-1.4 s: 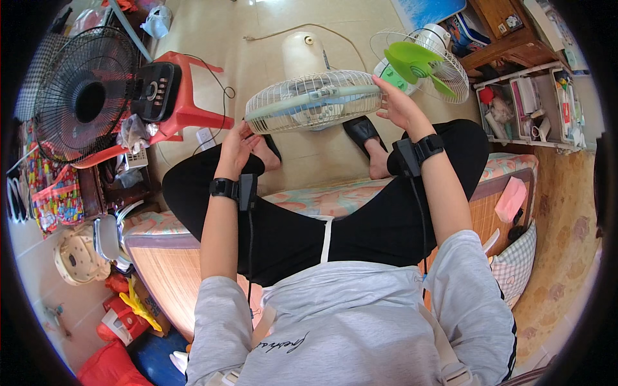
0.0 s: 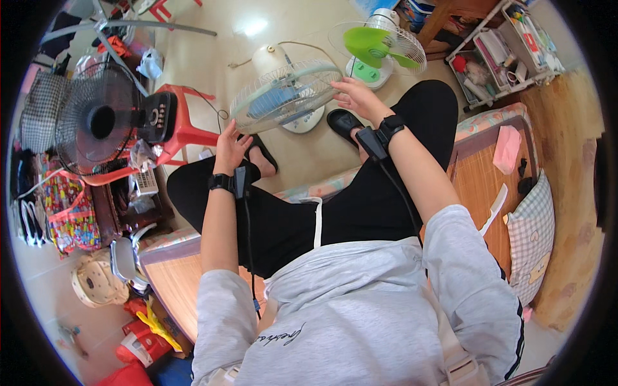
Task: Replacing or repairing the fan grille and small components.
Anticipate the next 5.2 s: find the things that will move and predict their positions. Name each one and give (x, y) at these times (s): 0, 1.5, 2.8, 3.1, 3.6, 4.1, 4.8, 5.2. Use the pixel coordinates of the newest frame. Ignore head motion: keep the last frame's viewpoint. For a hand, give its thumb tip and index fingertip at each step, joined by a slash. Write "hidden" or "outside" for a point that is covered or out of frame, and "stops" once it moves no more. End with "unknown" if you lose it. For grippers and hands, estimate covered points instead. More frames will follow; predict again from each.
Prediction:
white desk fan with blue blades: (284, 93) (285, 93) (287, 87) (290, 85) (289, 86) (289, 88) (293, 83) (292, 83)
right hand: (332, 83)/(341, 81) (325, 85)/(337, 84) (311, 73)/(329, 74) (309, 73)/(330, 72) (314, 72)/(334, 73) (317, 75)/(337, 78) stops

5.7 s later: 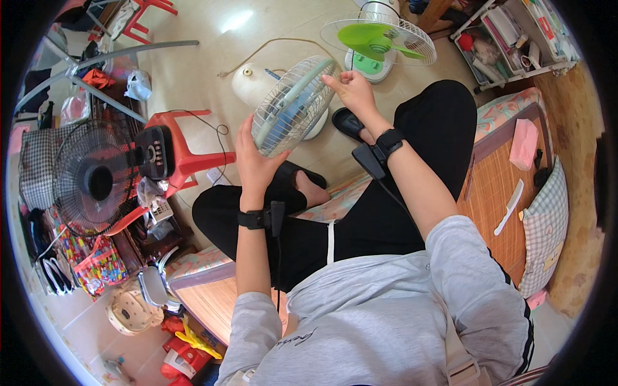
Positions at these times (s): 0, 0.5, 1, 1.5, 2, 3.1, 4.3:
small clear-handled screwdriver: (470, 179) (470, 179) (470, 179) (484, 189) (310, 157) (270, 161) (268, 155)
left hand: (286, 151)/(253, 115) (286, 148)/(254, 118) (286, 147)/(255, 117) (288, 146)/(257, 117) (292, 146)/(261, 117) (274, 135)/(264, 113) (274, 136)/(262, 115)
right hand: (323, 80)/(341, 79) (328, 79)/(344, 75) (506, 128)/(503, 128) (484, 175)/(482, 185) (313, 152)/(310, 154) (272, 156)/(270, 163) (269, 164)/(266, 161)

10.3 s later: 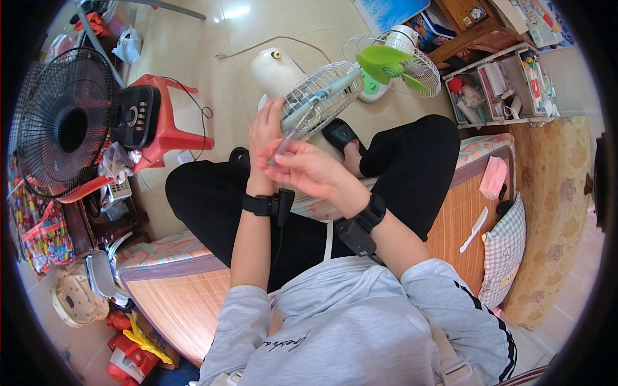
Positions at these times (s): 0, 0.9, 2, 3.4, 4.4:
right hand: (278, 154)/(270, 149) (292, 139)/(283, 133) (286, 127)/(274, 131) (276, 143)/(273, 145) (282, 143)/(272, 140)

